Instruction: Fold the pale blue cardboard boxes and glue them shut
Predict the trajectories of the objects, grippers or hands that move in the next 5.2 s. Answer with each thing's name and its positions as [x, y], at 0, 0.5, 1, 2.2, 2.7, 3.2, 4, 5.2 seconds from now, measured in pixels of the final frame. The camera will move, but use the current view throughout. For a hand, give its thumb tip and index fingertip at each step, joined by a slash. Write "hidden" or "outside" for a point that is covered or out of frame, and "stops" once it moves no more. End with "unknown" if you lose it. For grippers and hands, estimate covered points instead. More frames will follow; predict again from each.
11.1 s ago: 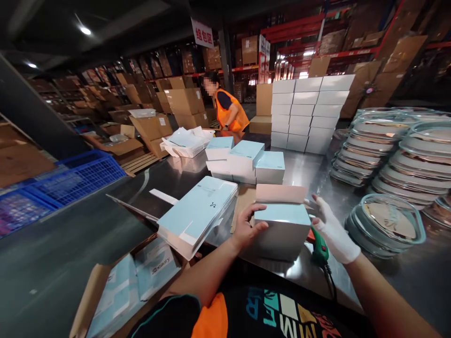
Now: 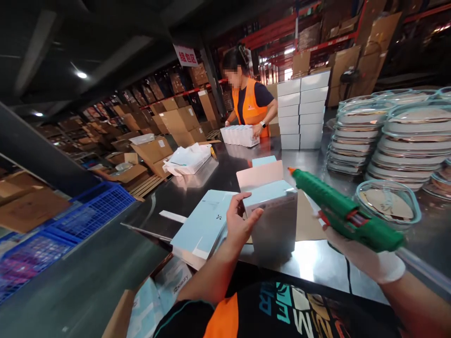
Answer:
green hot glue gun: hidden [326, 199] [326, 222] [326, 222] [326, 222] [326, 222] hidden hidden
pale blue cardboard box: [271, 214] [275, 206] [282, 221] [275, 166] [373, 191] [296, 199] [279, 222] [280, 220]
oval lid with clear blue rim: [388, 202] [388, 202] [388, 202] [390, 201] [437, 201] [389, 188] hidden hidden
left hand: [262, 207]/[249, 196] [274, 215]/[259, 201] [264, 207]/[258, 196] [264, 194]/[262, 184] [341, 214]/[350, 211] [281, 226]/[268, 204] [275, 238]/[266, 216] [274, 219]/[265, 208]

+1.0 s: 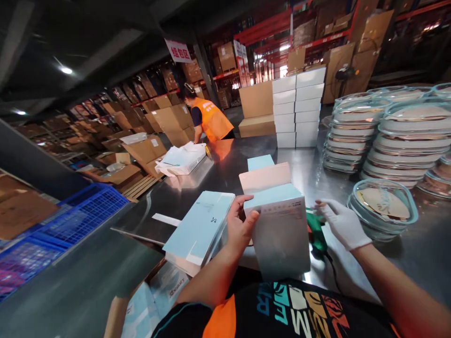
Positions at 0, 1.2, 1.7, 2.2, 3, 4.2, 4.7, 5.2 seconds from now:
green hot glue gun: [316, 233] [316, 233] [316, 233] [316, 233] hidden hidden [328, 209] [315, 237]
pale blue cardboard box: [278, 225] [270, 167] [371, 191] [292, 200] [275, 225] stops
oval lid with clear blue rim: [383, 201] [386, 201] [435, 202] [390, 191] hidden hidden hidden hidden
left hand: [258, 211]/[253, 199] [259, 197]/[257, 185] [338, 216]/[347, 212] [277, 229]/[264, 206] [271, 243]/[262, 218] [270, 222]/[261, 210] [270, 225]/[259, 212] [263, 222]/[259, 211]

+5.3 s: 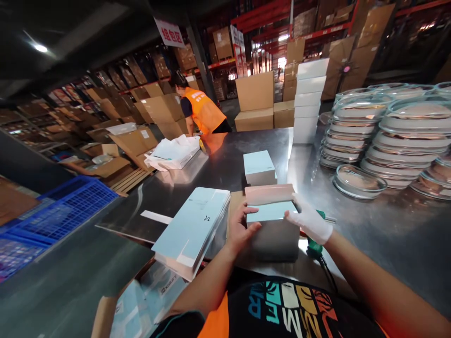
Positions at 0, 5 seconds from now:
green hot glue gun: [315, 239] [312, 216]
pale blue cardboard box: [272, 223] [260, 153]
left hand: [260, 224]/[254, 212] [230, 216]/[227, 202]
right hand: [280, 212]/[277, 195] [312, 229]/[311, 216]

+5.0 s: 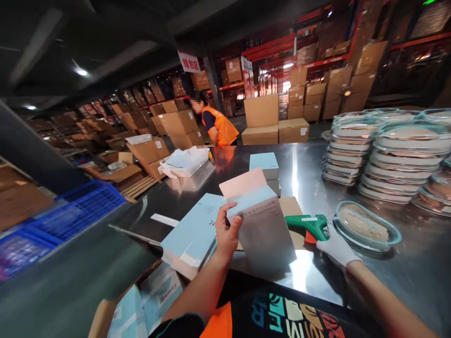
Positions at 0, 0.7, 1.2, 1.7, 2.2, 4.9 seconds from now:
green hot glue gun: [312, 225] [312, 224] [313, 223] [319, 245] [319, 245] hidden
pale blue cardboard box: [261, 223] [274, 212] [272, 229] [284, 223] [286, 228] [270, 225]
left hand: [238, 217]/[235, 207] [273, 229]/[262, 214] [256, 218]/[250, 206] [271, 223]/[263, 212] [281, 243]/[285, 216] [264, 222]/[257, 213]

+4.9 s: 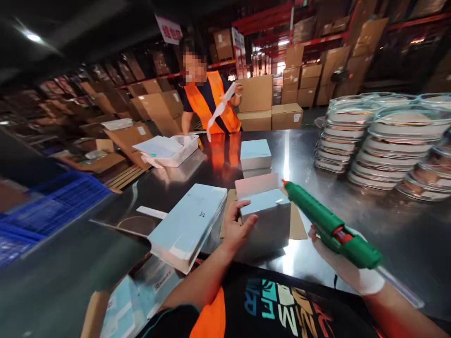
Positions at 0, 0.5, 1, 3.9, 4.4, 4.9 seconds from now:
pale blue cardboard box: [263, 216] [270, 217] [273, 220] [265, 137] stops
pale blue cardboard box: [190, 219] [190, 219] [190, 219] [225, 189] [283, 215] [276, 201]
left hand: [256, 213]/[250, 203] [265, 220]/[257, 208] [258, 218]/[255, 207] [208, 184]/[204, 188] [264, 218]/[272, 197] [265, 215]/[256, 201]

